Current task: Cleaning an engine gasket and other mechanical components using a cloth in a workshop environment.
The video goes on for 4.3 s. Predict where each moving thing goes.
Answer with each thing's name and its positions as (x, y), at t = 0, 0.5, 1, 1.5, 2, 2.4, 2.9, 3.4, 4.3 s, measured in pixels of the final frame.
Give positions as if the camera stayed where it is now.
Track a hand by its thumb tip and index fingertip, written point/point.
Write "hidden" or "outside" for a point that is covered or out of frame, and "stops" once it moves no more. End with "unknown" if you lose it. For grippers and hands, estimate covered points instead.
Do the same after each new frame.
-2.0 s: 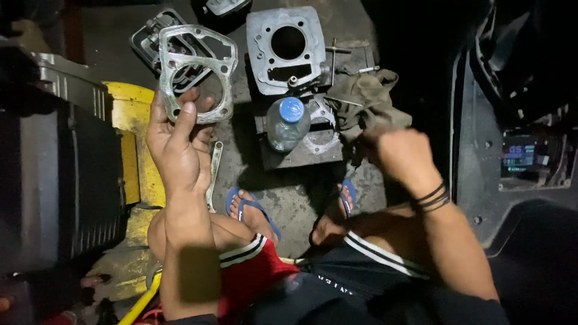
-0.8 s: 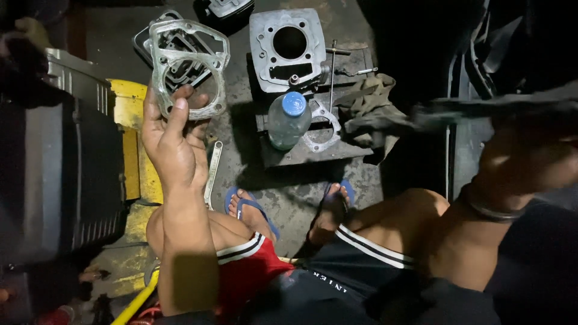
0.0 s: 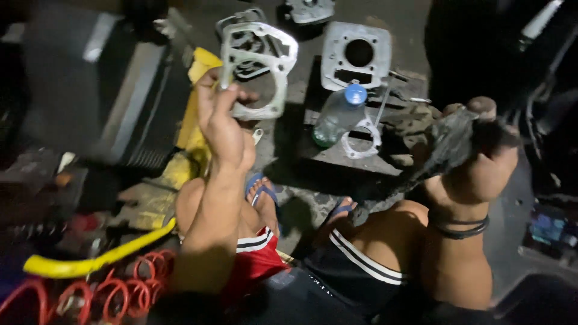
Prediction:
metal cylinder head gasket: (257, 69) (231, 55) (230, 74) (232, 79) (220, 90) (231, 100) (232, 99) (225, 92) (216, 90)
small dark cleaning cloth: (438, 153) (315, 129) (285, 119) (262, 126) (264, 128) (265, 117) (264, 124) (263, 140) (257, 146)
left hand: (234, 91)/(224, 70) (218, 87)/(199, 44) (206, 73)/(212, 65) (206, 77)/(213, 77) (215, 84)/(212, 80) (226, 90)/(225, 86) (227, 90)/(226, 85) (222, 87)/(223, 82) (207, 81)/(206, 77)
right hand: (497, 123)/(479, 108) (339, 109)/(334, 90) (281, 115)/(286, 104) (258, 112)/(262, 104) (257, 114)/(262, 111) (258, 107)/(268, 101) (258, 110)/(271, 108) (257, 121)/(271, 122) (257, 135)/(269, 132)

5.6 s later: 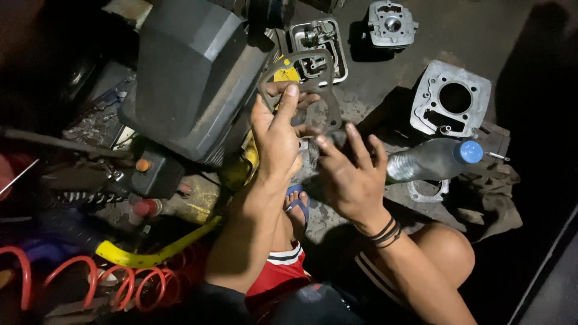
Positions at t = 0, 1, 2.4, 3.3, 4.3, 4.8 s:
metal cylinder head gasket: (303, 93) (305, 104) (304, 108) (306, 112) (311, 116) (326, 110)
small dark cleaning cloth: (331, 144) (327, 137) (317, 159) (317, 170) (313, 176) (312, 144)
left hand: (289, 84)/(291, 87) (294, 98)/(299, 74) (270, 108)/(299, 65) (271, 112)/(298, 64) (262, 114)/(320, 85) (283, 119)/(322, 104)
right hand: (329, 158)/(323, 151) (334, 135)/(334, 122) (322, 157)/(322, 152) (321, 163)/(321, 156) (317, 172)/(316, 164) (316, 147)/(314, 136)

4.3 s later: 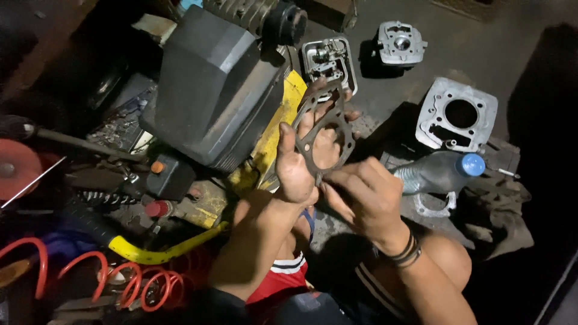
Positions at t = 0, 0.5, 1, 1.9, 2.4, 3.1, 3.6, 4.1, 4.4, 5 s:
metal cylinder head gasket: (322, 125) (337, 120) (336, 130) (347, 127) (346, 133) (346, 137) (357, 126) (354, 136) (350, 143) (349, 148)
small dark cleaning cloth: (322, 182) (322, 152) (325, 171) (340, 155) (332, 177) (328, 180) (338, 150) (360, 135) (368, 129) (375, 138)
left hand: (276, 122)/(332, 96) (295, 127)/(333, 114) (293, 122)/(346, 96) (304, 120)/(364, 99) (303, 120)/(360, 101) (302, 115)/(357, 103) (320, 134)/(353, 122) (331, 137)/(375, 103) (331, 142)/(377, 104) (328, 168)/(343, 146)
right hand: (327, 178)/(325, 171) (326, 154)/(325, 144) (333, 163)/(331, 154) (345, 151)/(341, 144) (335, 168)/(335, 161) (330, 170)/(328, 165) (340, 149)/(337, 146) (359, 140)/(358, 136) (367, 136)/(367, 133) (371, 144)/(376, 141)

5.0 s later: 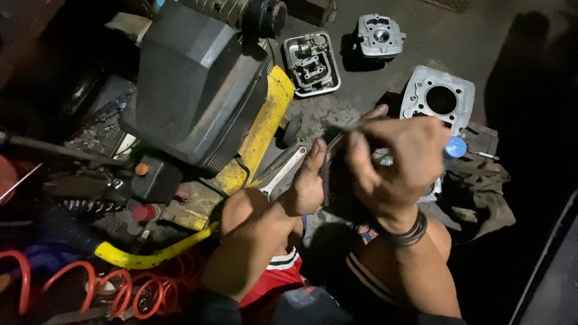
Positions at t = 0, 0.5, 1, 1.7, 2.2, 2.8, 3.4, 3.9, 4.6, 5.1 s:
metal cylinder head gasket: (334, 144) (333, 143) (326, 140) (329, 140) (329, 138) (335, 140) (334, 139) (332, 142) (328, 145) (309, 136)
small dark cleaning cloth: (356, 132) (335, 157) (344, 130) (345, 131) (325, 157) (326, 163) (326, 162) (345, 134) (346, 134) (364, 147)
left hand: (315, 165)/(328, 142) (320, 153)/(347, 130) (281, 133)/(352, 105) (300, 141)/(325, 83) (301, 146)/(325, 82) (311, 158)/(334, 87) (312, 155)/(336, 88) (311, 154)/(334, 89) (300, 156)/(326, 90) (265, 130)/(305, 80)
right hand: (352, 137)/(357, 135) (342, 149)/(347, 145) (346, 134)/(354, 130) (343, 137)/(350, 133) (330, 153)/(336, 145) (335, 156)/(340, 152) (332, 156)/(339, 150) (338, 144)/(344, 139) (344, 138)/(351, 134) (375, 141)/(382, 136)

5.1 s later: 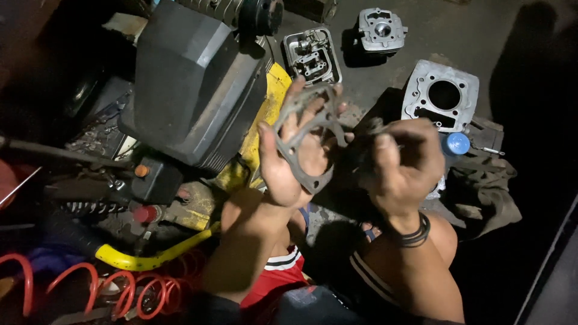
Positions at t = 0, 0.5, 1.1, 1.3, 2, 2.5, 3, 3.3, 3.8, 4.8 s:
metal cylinder head gasket: (309, 134) (323, 143) (327, 145) (322, 144) (328, 142) (326, 146) (334, 142) (335, 145) (337, 145) (326, 148)
small dark cleaning cloth: (366, 144) (350, 113) (362, 114) (340, 134) (346, 130) (335, 140) (363, 118) (361, 122) (360, 126) (383, 113)
left hand: (264, 128)/(304, 77) (285, 132)/(321, 90) (291, 142)/(322, 91) (287, 139)/(326, 89) (292, 136)/(329, 91) (294, 142)/(331, 93) (313, 152)/(331, 87) (309, 153)/(335, 88) (325, 165)/(350, 97) (288, 137)/(324, 85)
right hand: (376, 138)/(384, 133) (354, 115)/(360, 114) (362, 120)/(373, 106) (346, 136)/(352, 125) (347, 129)/(353, 121) (345, 137)/(349, 128) (360, 117)/(368, 112) (364, 122)/(365, 115) (364, 129)/(365, 122) (391, 111)/(391, 107)

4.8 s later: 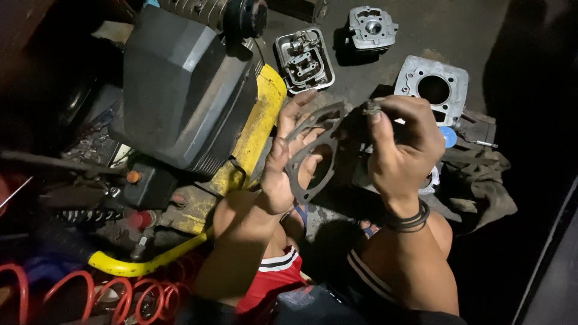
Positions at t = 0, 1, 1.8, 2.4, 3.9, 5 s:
metal cylinder head gasket: (314, 147) (310, 137) (310, 144) (305, 149) (270, 133) (269, 132)
small dark cleaning cloth: (370, 110) (316, 141) (334, 126) (326, 145) (294, 181) (295, 183)
left hand: (275, 137)/(311, 84) (286, 132)/(295, 82) (274, 135)/(297, 85) (265, 132)/(297, 88) (225, 141)/(240, 79) (217, 134)/(241, 84)
right hand: (377, 108)/(378, 104) (324, 143)/(324, 133) (342, 125)/(339, 116) (336, 141)/(338, 133) (303, 187)/(303, 178) (304, 187)/(305, 177)

